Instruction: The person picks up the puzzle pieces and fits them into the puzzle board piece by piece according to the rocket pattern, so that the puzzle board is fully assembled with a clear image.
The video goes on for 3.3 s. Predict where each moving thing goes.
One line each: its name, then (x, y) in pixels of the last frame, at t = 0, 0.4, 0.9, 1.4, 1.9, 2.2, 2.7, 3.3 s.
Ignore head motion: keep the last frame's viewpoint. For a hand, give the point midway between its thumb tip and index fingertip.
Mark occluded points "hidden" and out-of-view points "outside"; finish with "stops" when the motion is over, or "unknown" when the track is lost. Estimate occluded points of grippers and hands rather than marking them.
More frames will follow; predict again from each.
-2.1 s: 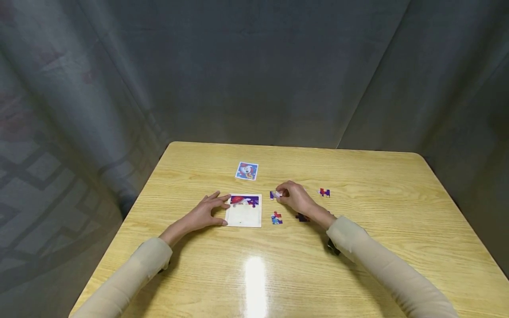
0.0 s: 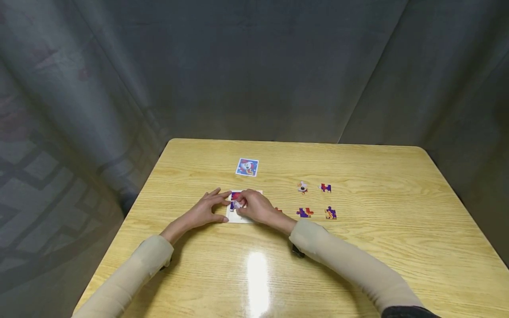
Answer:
right hand: (240, 209) (239, 209) (239, 208) (238, 208) (238, 208) (238, 208) (238, 208) (248, 197)

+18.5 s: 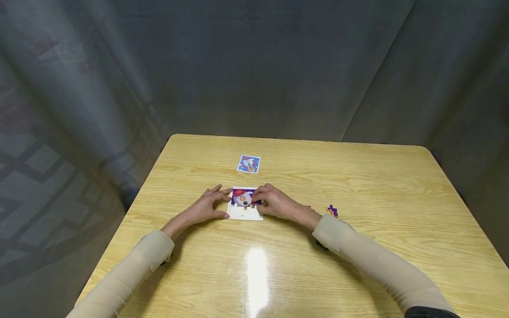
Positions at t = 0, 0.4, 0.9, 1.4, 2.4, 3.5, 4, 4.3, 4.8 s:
right hand: (257, 206) (256, 206) (255, 206) (255, 206) (256, 209) (259, 205) (274, 203) (279, 210) (279, 211)

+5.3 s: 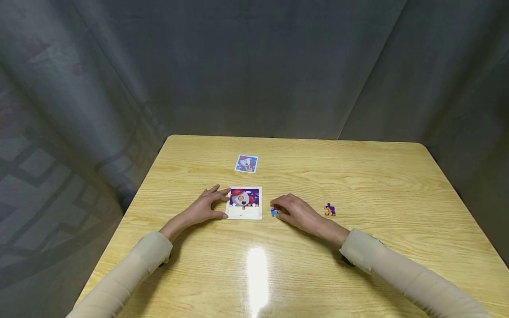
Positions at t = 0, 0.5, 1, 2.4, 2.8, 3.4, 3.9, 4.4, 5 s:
blue and red puzzle piece: (275, 210) (271, 210) (265, 207) (239, 207) (237, 208) (233, 211) stops
right hand: (276, 211) (273, 209) (266, 207) (240, 213) (237, 215) stops

